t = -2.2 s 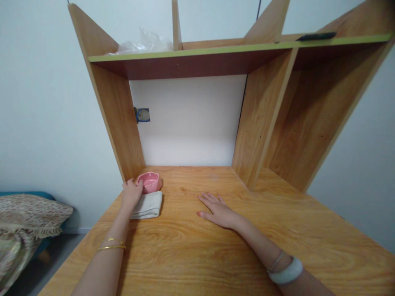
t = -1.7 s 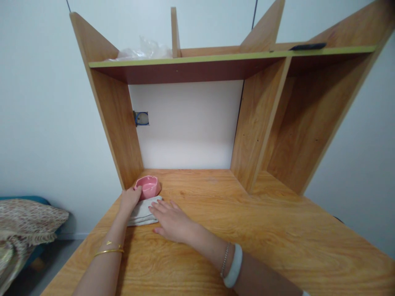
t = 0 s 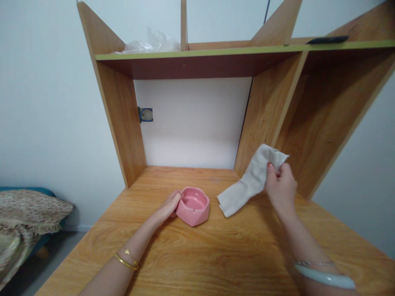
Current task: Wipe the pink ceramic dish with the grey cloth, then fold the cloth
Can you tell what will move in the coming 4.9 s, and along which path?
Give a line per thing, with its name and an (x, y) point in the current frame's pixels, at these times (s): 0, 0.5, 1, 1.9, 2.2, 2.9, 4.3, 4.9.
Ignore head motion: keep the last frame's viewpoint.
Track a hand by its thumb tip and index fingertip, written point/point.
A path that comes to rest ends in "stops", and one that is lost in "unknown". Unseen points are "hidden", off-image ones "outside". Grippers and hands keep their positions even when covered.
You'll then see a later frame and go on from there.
pink ceramic dish: (193, 206) (193, 205) (190, 206) (196, 209) (196, 195) (200, 196) (198, 195) (200, 206)
grey cloth: (252, 180) (217, 175) (237, 208) (235, 204) (232, 205) (222, 215) (224, 220) (240, 205)
left hand: (184, 193)/(186, 198) (184, 193)/(187, 195) (185, 193)/(187, 190) (197, 207)/(200, 190) (194, 197)/(184, 177) (206, 212)/(194, 185) (201, 207)/(190, 182) (199, 209)/(193, 187)
right hand: (269, 166)/(269, 172) (221, 180)/(219, 178) (199, 198)/(202, 197) (203, 198)/(208, 178) (209, 193)/(211, 181) (207, 194)/(218, 178) (206, 194)/(217, 176) (206, 197)/(214, 174)

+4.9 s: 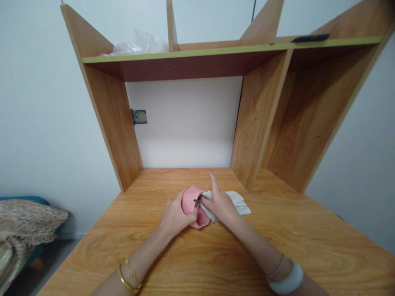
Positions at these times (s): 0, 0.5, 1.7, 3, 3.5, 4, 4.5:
pink ceramic dish: (195, 206) (198, 209) (192, 193) (194, 193) (193, 206) (192, 191) (192, 191)
grey cloth: (233, 203) (235, 203) hidden (214, 221) (213, 225) (211, 219) (210, 224)
left hand: (195, 210)/(189, 188) (195, 211)/(190, 190) (197, 207)/(184, 180) (198, 209)/(185, 179) (191, 211)/(186, 181) (192, 199)/(177, 176) (195, 207)/(182, 178)

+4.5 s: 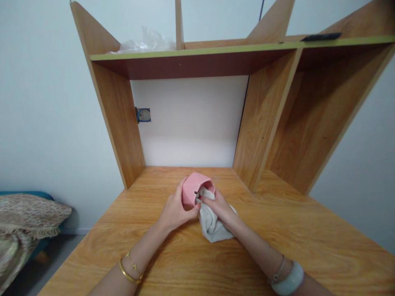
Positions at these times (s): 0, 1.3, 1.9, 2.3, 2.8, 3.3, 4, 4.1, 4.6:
pink ceramic dish: (196, 190) (198, 191) (200, 201) (197, 201) (187, 190) (188, 188) (213, 187) (222, 184) (238, 189)
grey cloth: (214, 223) (214, 225) (219, 219) (220, 215) (233, 218) (206, 243) stops
left hand: (199, 205)/(186, 177) (200, 207)/(185, 175) (200, 212)/(192, 181) (194, 204)/(189, 183) (179, 186)/(179, 181) (181, 186)/(177, 178) (201, 202)/(195, 183) (201, 204)/(199, 192) (199, 207)/(200, 205)
right hand: (201, 197)/(201, 187) (200, 198)/(204, 185) (211, 194)/(218, 172) (207, 192)/(214, 173) (224, 192)/(229, 191) (200, 208)/(206, 216) (226, 186)/(218, 174) (234, 184)/(227, 173) (249, 186)/(244, 179)

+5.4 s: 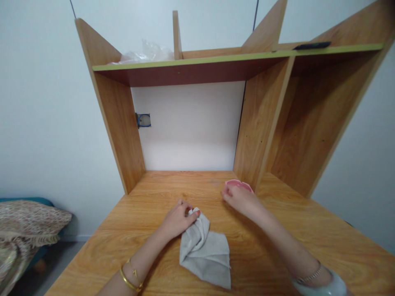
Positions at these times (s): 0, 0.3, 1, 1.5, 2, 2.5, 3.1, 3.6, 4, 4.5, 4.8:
grey cloth: (206, 250) (204, 251) (219, 233) (208, 221) (203, 223) (204, 222) (207, 221) (206, 220) (202, 222) (211, 225) (214, 223)
left hand: (198, 212)/(194, 213) (199, 217)/(195, 215) (193, 213)/(190, 210) (170, 206)/(168, 203) (172, 229)/(179, 215) (178, 219)/(179, 210) (187, 214)/(182, 205) (177, 207)/(180, 203) (168, 216)/(176, 213) (185, 213)/(187, 211) (191, 216)/(198, 217)
right hand: (224, 193)/(226, 197) (213, 245)/(218, 243) (226, 220)/(221, 214) (239, 211)/(236, 206) (232, 228)/(225, 221) (230, 216)/(228, 216) (227, 209)/(226, 208) (229, 211)/(228, 208) (235, 234)/(229, 227) (243, 226)/(242, 222) (243, 218)/(242, 215)

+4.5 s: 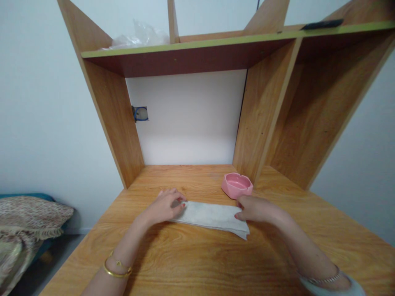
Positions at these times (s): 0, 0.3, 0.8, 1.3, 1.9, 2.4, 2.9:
grey cloth: (210, 217) (213, 215) (222, 223) (194, 245) (203, 234) (247, 208) (250, 208)
left hand: (185, 206)/(186, 204) (190, 208)/(197, 209) (189, 209)/(200, 209) (177, 199)/(178, 208) (176, 200)/(177, 206) (178, 202)/(180, 208) (183, 210)/(190, 203)
right hand: (242, 218)/(241, 213) (242, 210)/(241, 207) (239, 187)/(244, 191) (178, 224)/(180, 225) (221, 224)/(223, 222) (259, 197)/(257, 196) (200, 212)/(200, 198)

